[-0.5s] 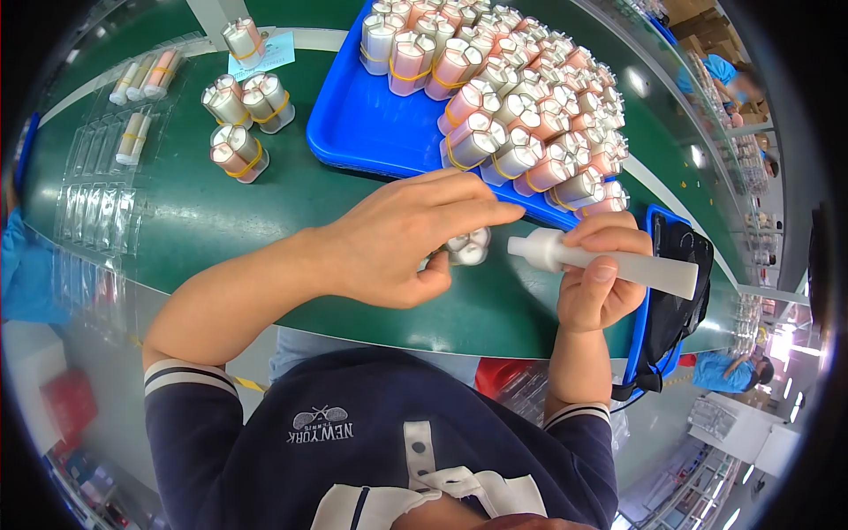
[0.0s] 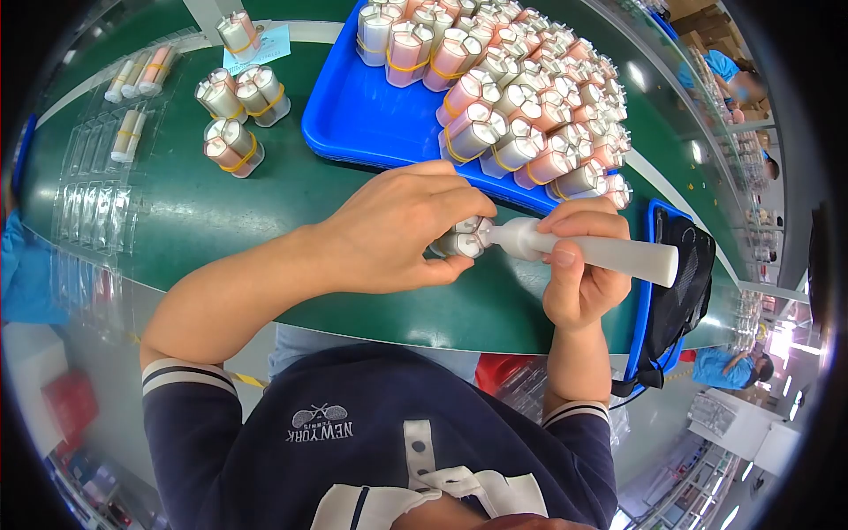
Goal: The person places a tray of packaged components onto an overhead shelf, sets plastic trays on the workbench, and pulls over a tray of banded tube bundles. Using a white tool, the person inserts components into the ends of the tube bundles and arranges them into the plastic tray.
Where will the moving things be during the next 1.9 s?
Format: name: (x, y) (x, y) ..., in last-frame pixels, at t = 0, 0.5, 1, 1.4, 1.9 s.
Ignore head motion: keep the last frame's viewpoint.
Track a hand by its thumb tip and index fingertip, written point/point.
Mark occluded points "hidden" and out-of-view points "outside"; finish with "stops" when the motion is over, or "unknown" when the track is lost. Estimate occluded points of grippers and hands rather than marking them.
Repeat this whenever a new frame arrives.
rubber-banded bundle of white and pink tubes: (462, 240) (464, 240) (467, 220) (465, 207) (493, 210)
white plastic insertion tool: (584, 250) (577, 246) (610, 251) (577, 236) (560, 243)
left hand: (462, 259)/(488, 214) (460, 258)/(489, 216) (476, 207)/(491, 166) (469, 173)/(488, 147) (481, 211)/(504, 142)
right hand: (545, 239)/(561, 230) (522, 233)/(545, 230) (618, 247)/(605, 228) (546, 232)/(552, 235) (519, 244)/(536, 241)

